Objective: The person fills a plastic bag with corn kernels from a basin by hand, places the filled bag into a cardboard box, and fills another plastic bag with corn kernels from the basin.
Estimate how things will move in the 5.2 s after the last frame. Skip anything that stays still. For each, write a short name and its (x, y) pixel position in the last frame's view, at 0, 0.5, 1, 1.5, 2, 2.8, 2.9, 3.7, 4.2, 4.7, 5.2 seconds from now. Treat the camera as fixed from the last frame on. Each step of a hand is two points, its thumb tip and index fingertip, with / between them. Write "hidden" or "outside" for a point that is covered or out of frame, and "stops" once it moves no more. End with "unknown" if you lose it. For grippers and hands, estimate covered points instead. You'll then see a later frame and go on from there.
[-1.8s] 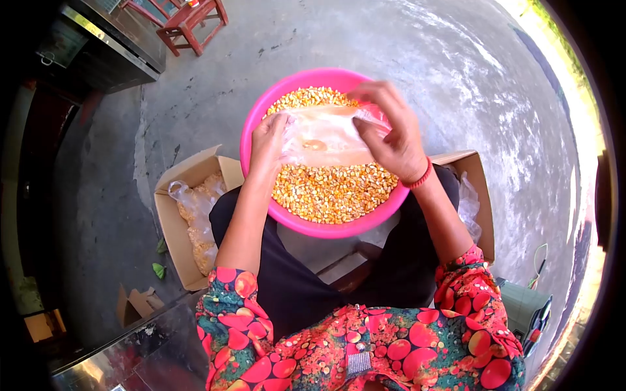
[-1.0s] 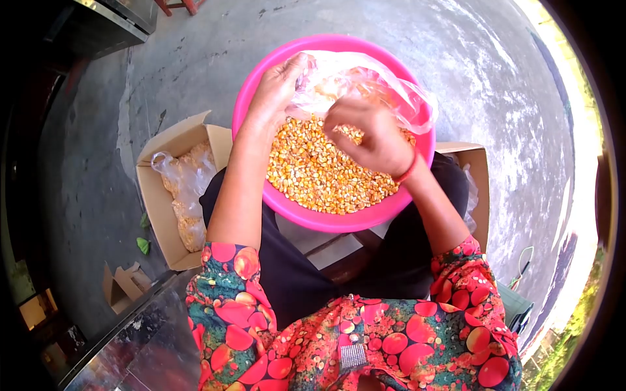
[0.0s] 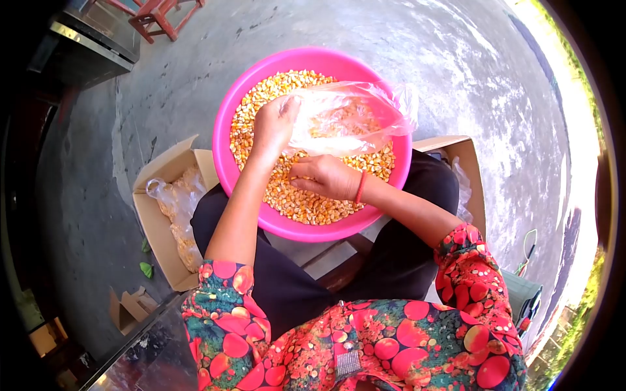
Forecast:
clear plastic bag: (347, 117) (348, 120) (337, 105) (345, 123) (358, 127) (353, 130) (354, 130) (358, 128) (357, 119) (350, 124) (348, 124)
left hand: (296, 99)/(296, 101) (302, 99)/(300, 93) (302, 98)/(310, 81) (305, 124)/(310, 99) (322, 123)/(325, 93) (304, 136)/(296, 87) (302, 137)/(300, 92) (312, 127)/(322, 115) (301, 131)/(313, 115) (294, 122)/(310, 108) (294, 122)/(314, 106)
right hand: (297, 183)/(297, 177) (327, 110)/(324, 104) (354, 116)/(340, 95) (351, 149)/(349, 144) (309, 212)/(301, 204) (341, 104)/(332, 123) (346, 97)/(334, 105) (312, 216)/(310, 208) (309, 164)/(310, 177) (340, 120)/(340, 114) (347, 119)/(335, 107)

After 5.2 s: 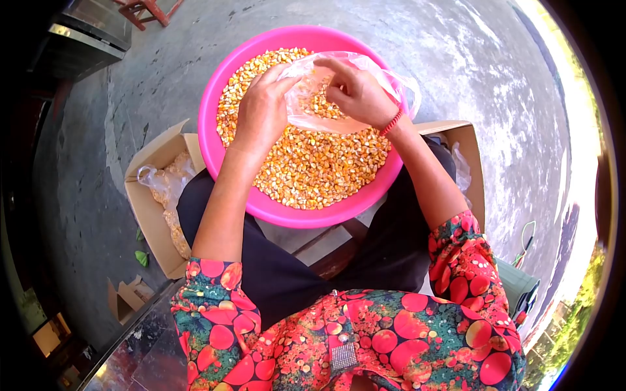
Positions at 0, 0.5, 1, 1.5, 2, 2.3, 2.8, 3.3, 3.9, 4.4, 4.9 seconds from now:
clear plastic bag: (335, 94) (333, 90) (346, 87) (346, 93) (342, 94) (348, 84) (346, 90) (347, 83) (343, 84) (338, 95) (341, 89)
left hand: (278, 93)/(299, 76) (278, 92)/(295, 68) (278, 99)/(294, 58) (293, 105)/(304, 82) (290, 101)/(295, 75) (288, 99)/(294, 72) (287, 102)/(298, 75) (293, 102)/(306, 88) (290, 102)/(299, 83) stops
right hand: (333, 89)/(321, 77) (335, 83)/(327, 68) (294, 180)/(291, 172) (296, 178)/(301, 173) (320, 73)/(319, 78) (304, 127)/(301, 123) (304, 187)/(305, 178) (302, 129)/(301, 139) (308, 134)/(299, 128) (296, 181)/(291, 173) (285, 167)/(289, 164)

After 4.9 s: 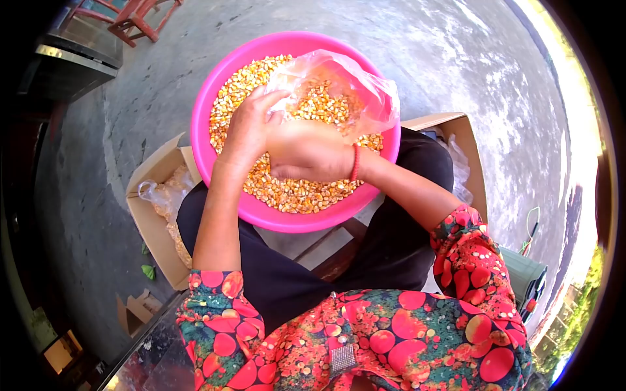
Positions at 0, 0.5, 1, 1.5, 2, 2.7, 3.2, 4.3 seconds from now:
left hand: (279, 113)/(286, 94) (280, 112)/(288, 92) (276, 108)/(284, 80) (277, 106)/(281, 66) (272, 104)/(268, 60) (278, 103)/(257, 52) (283, 109)/(259, 57) (278, 111)/(266, 75)
right hand: (277, 176)/(281, 172) (299, 106)/(298, 102) (284, 176)/(282, 170) (277, 185)/(283, 179) (295, 79)/(289, 91) (291, 199)/(284, 190) (299, 198)/(297, 187) (297, 168)/(295, 171)

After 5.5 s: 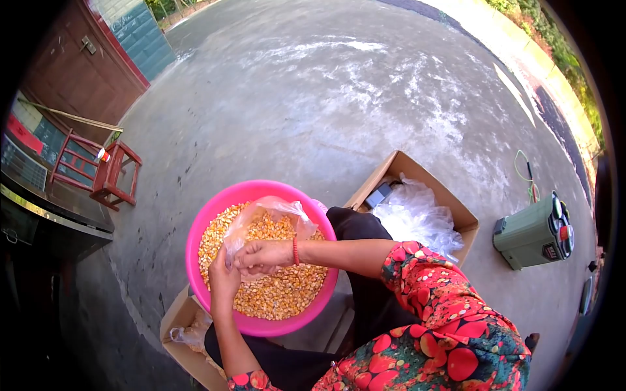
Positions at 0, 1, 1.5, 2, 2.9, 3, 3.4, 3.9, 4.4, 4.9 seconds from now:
right hand: (236, 265)/(249, 275) (282, 306)/(281, 299) (258, 303)/(264, 308) (250, 248)/(248, 245) (269, 309)/(277, 310) (261, 306)/(271, 312) (242, 261)/(247, 270) (266, 302)/(265, 298) (278, 308)/(279, 305) (252, 290)/(257, 295)

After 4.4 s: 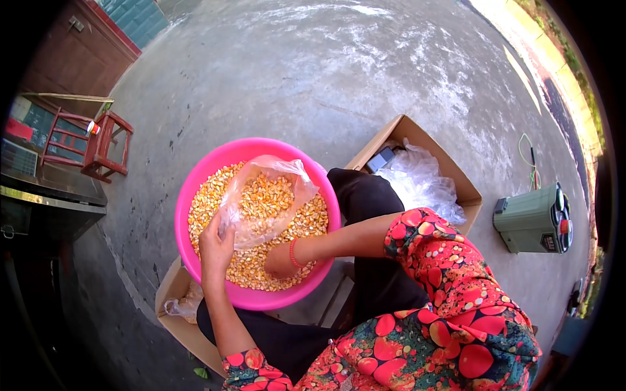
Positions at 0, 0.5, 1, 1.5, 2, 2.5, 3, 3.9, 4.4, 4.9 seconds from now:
right hand: (274, 278)/(275, 274) (246, 261)/(252, 266) (251, 235)/(252, 233) (277, 280)/(276, 273) (257, 275)/(263, 279) (250, 204)/(249, 204) (272, 276)/(274, 269) (237, 220)/(241, 225) (258, 261)/(259, 260) (279, 278)/(278, 272)

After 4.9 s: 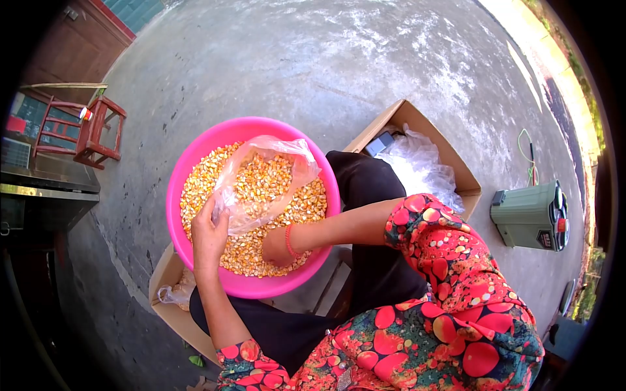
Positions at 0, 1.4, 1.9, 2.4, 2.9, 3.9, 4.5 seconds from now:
right hand: (274, 264)/(273, 258) (266, 257)/(267, 255) (268, 267)/(273, 269) (240, 216)/(244, 224) (249, 234)/(252, 231) (247, 256)/(251, 262) (242, 216)/(241, 214)

